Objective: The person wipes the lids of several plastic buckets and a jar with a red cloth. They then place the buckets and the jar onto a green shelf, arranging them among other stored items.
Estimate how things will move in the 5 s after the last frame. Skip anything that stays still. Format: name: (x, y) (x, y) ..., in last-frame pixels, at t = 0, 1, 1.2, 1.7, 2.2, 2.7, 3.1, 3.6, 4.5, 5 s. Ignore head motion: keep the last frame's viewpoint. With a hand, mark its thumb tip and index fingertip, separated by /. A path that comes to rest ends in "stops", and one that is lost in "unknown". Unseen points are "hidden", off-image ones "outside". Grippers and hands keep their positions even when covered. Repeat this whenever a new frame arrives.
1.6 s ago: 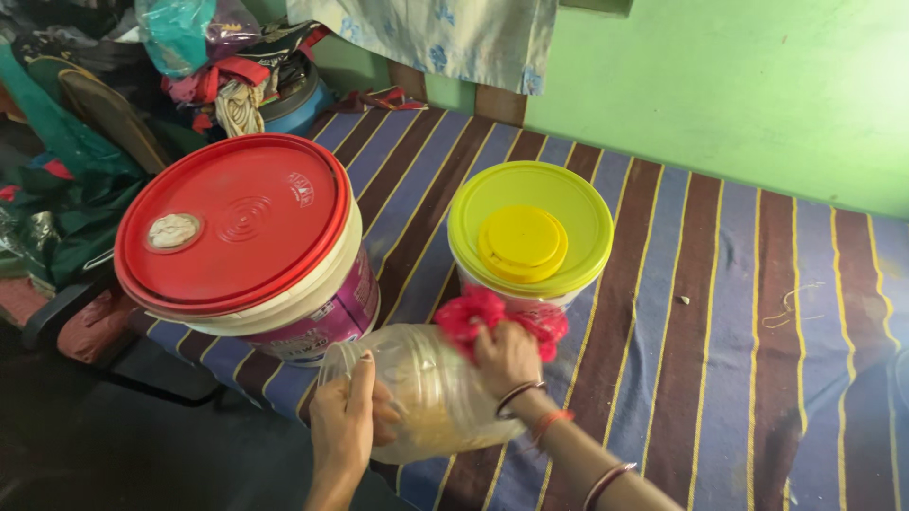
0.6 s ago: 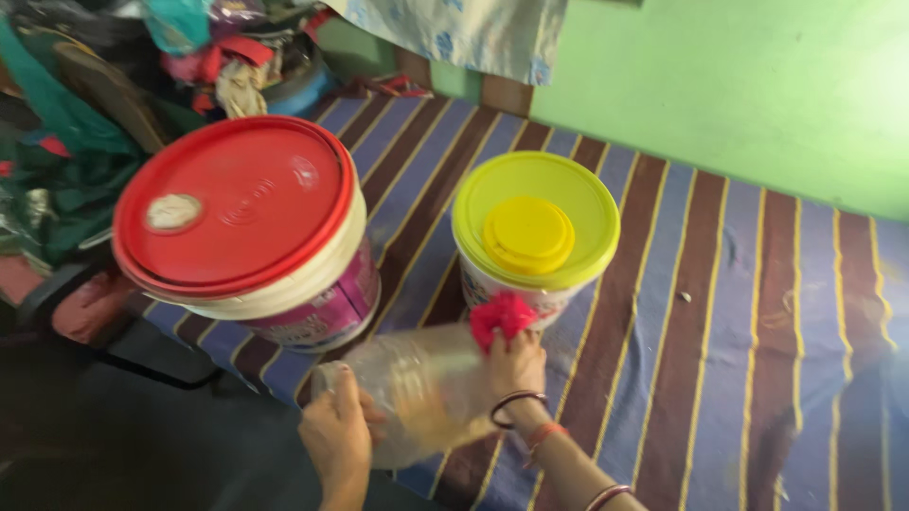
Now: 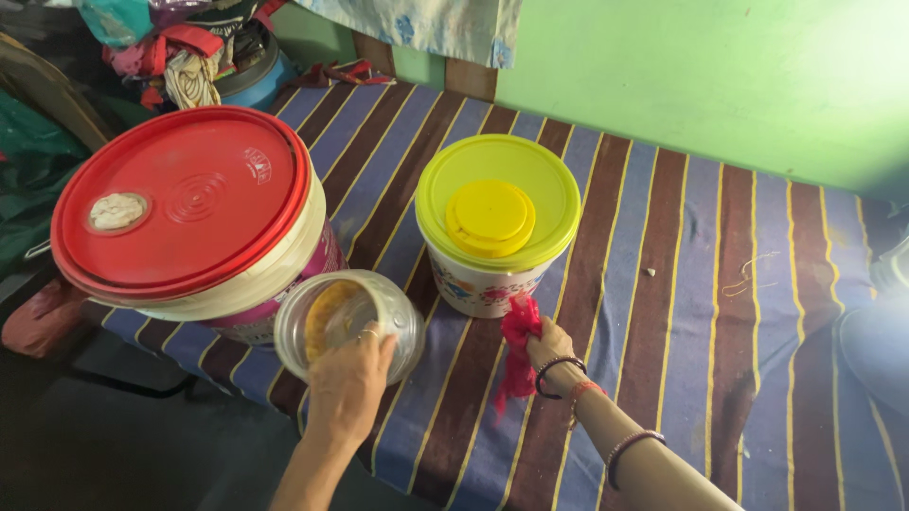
clear plastic jar: (352, 326) (353, 318) (353, 318) (353, 318) (353, 318) (353, 318) (353, 318) (353, 318) (353, 318) (341, 358)
small yellow jar lid: (490, 216) (491, 226) (493, 234) (445, 255) (414, 275) (406, 288) (406, 291) (407, 295) (358, 289) (372, 278)
red cloth: (518, 349) (582, 223) (602, 193) (480, 249) (433, 281) (484, 261) (431, 259) (446, 243) (515, 227) (515, 227)
left hand: (392, 338)/(380, 344) (527, 258)/(461, 181) (523, 251)/(477, 176) (446, 211)/(472, 215) (391, 244)/(423, 238) (373, 264)/(384, 258) (390, 277)/(402, 254) (352, 313)/(376, 279) (272, 310)/(296, 289) (305, 298)/(301, 303)
right hand: (528, 336)/(532, 327) (599, 211)/(593, 182) (652, 180)/(626, 170) (475, 288)/(474, 255) (413, 306)/(418, 291) (510, 231)/(470, 237) (426, 271)/(425, 249) (445, 243)/(442, 242) (356, 256)/(368, 238) (371, 250)/(384, 245)

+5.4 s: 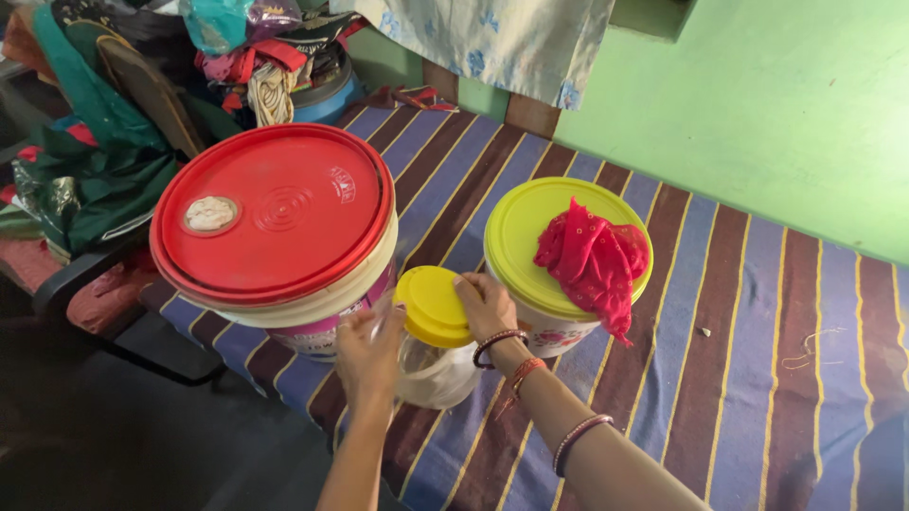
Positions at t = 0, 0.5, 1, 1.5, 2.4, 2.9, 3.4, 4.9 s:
clear plastic jar: (429, 366) (437, 376) (442, 372) (444, 368) (449, 374) (449, 370) (453, 373) (443, 371)
small yellow jar lid: (436, 305) (435, 318) (435, 316) (436, 308) (441, 316) (435, 312) (436, 315) (448, 325)
red-lidded bucket with pink label: (281, 241) (281, 241) (281, 241) (281, 241) (281, 241) (281, 241) (281, 241) (295, 266)
left hand: (398, 310)/(377, 315) (397, 332)/(395, 317) (452, 376)/(410, 291) (463, 359)/(392, 293) (464, 371)/(430, 305) (463, 370)/(418, 293) (467, 372)/(420, 289) (153, 306)/(187, 322)
right hand: (459, 279)/(464, 280) (454, 299)/(462, 272) (414, 334)/(412, 276) (402, 307)/(433, 263) (408, 341)/(441, 268) (420, 351)/(454, 277) (426, 360)/(412, 279) (350, 220)/(408, 228)

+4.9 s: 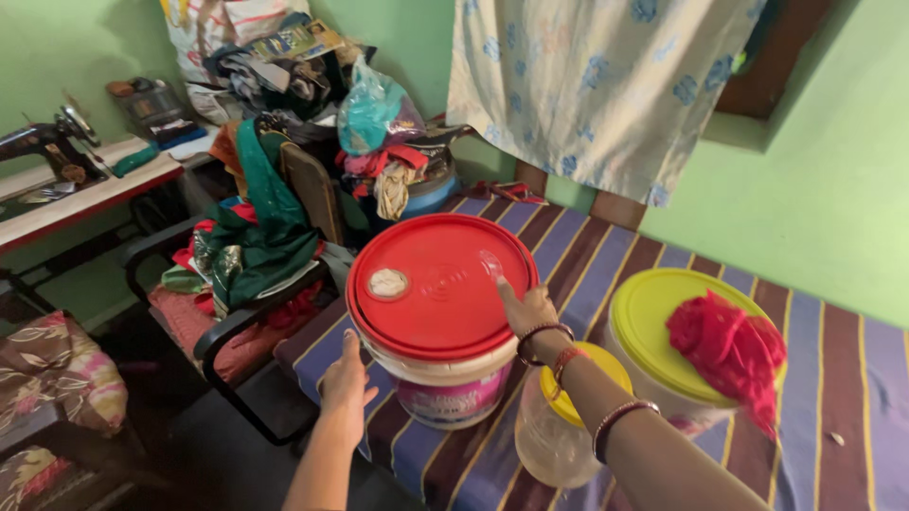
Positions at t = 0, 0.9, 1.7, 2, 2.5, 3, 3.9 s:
red-lidded bucket with pink label: (443, 315) (430, 299) (316, 356) (150, 501) outside hidden hidden
left hand: (348, 335)/(355, 353) (354, 287)/(342, 315) (190, 398)/(207, 415) outside unknown
right hand: (501, 280)/(540, 291) (503, 242)/(518, 265) (371, 262)/(394, 272) (227, 366)/(234, 372) outside unknown

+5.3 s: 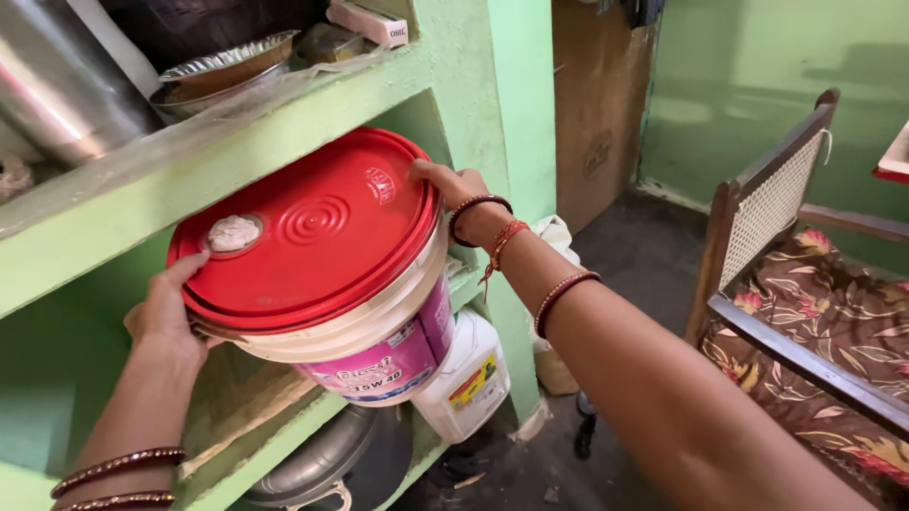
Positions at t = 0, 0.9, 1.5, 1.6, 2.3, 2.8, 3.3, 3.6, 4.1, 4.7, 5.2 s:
red-lidded bucket with pink label: (324, 267) (313, 251) (302, 249) (294, 252) (305, 234) (327, 218) (322, 213) (325, 215) (312, 215) (301, 206) (301, 210)
left hand: (203, 252)/(199, 272) (166, 232)/(192, 242) (301, 364)/(292, 354) (308, 374)/(300, 357) (312, 372)/(309, 349) (313, 377)/(320, 342) (352, 347)/(326, 318) (358, 357)/(329, 323) (359, 364)/(339, 334) (337, 330)/(329, 318) (354, 343)/(326, 319)
right hand: (416, 169)/(426, 192) (381, 326)/(433, 313) (368, 305)/(419, 301) (369, 305)/(415, 300) (379, 331)/(396, 327) (416, 283)/(406, 289) (430, 286)/(395, 300) (431, 287)/(389, 304) (410, 295)/(372, 299) (378, 319)/(377, 316) (431, 254)/(429, 244)

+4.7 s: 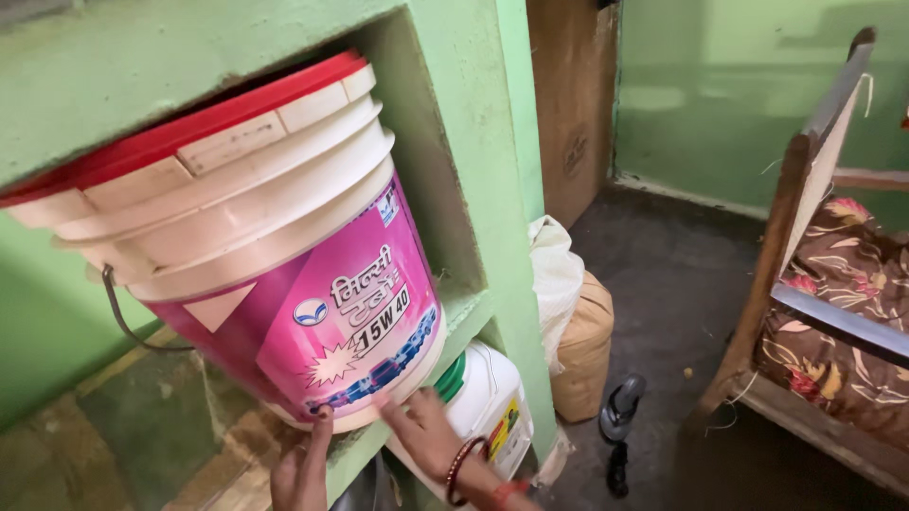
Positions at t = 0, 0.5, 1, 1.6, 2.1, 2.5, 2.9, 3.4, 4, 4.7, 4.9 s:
red-lidded bucket with pink label: (263, 248) (263, 254) (286, 247) (256, 248) (253, 256) (259, 259) (246, 252) (245, 248) (222, 238) stops
left hand: (332, 422)/(318, 403) (356, 434)/(312, 403) (353, 424)/(317, 403) (366, 416)/(307, 393) (385, 417)/(271, 405) (389, 425)/(281, 414) (354, 417)/(297, 420) (355, 415)/(303, 418) (302, 402)/(294, 417) (314, 412)/(292, 403) (332, 426)/(297, 395)
right hand: (392, 398)/(385, 390) (445, 293)/(440, 279) (433, 294)/(436, 300) (434, 280)/(437, 288) (441, 290)/(439, 288) (440, 298)/(439, 290) (445, 309)/(439, 305) (451, 306)/(448, 304) (449, 306)/(450, 304) (291, 397)/(372, 315) (295, 397)/(375, 310)

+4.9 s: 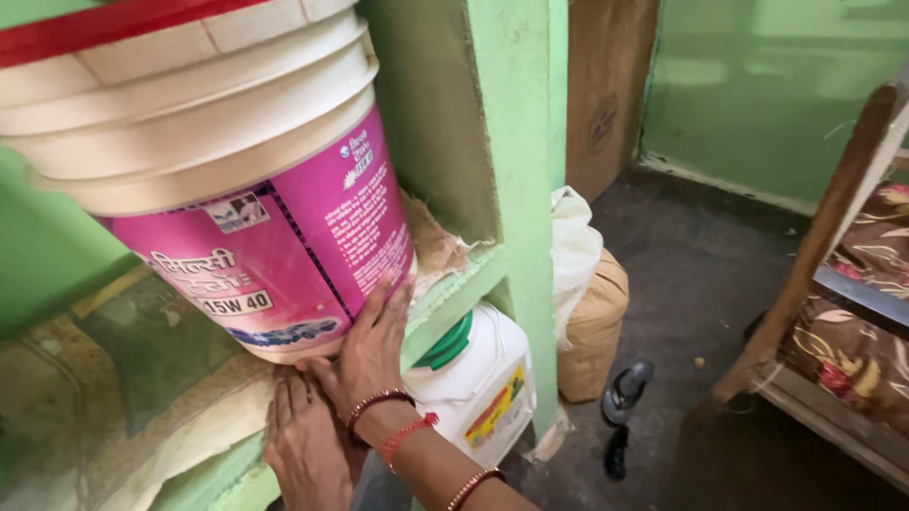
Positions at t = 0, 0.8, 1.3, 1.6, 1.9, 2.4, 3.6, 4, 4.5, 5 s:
red-lidded bucket with pink label: (220, 177) (228, 153) (207, 148) (204, 151) (228, 130) (228, 146) (221, 139) (189, 167) (189, 167) hidden
left hand: (341, 399)/(303, 362) (386, 406)/(335, 383) (410, 390)/(359, 299) (406, 388)/(376, 319) (405, 399)/(371, 323) (411, 397)/(374, 323) (367, 339)/(311, 300) (432, 378)/(370, 327) (761, 488)/(625, 372) unknown
right hand: (301, 365)/(395, 276) (346, 312)/(404, 229) (381, 314)/(364, 270) (320, 356)/(282, 325) (335, 316)/(296, 287) (359, 316)/(333, 284) (361, 321)/(362, 273) (462, 336)/(442, 271) (849, 475)/(802, 324) unknown

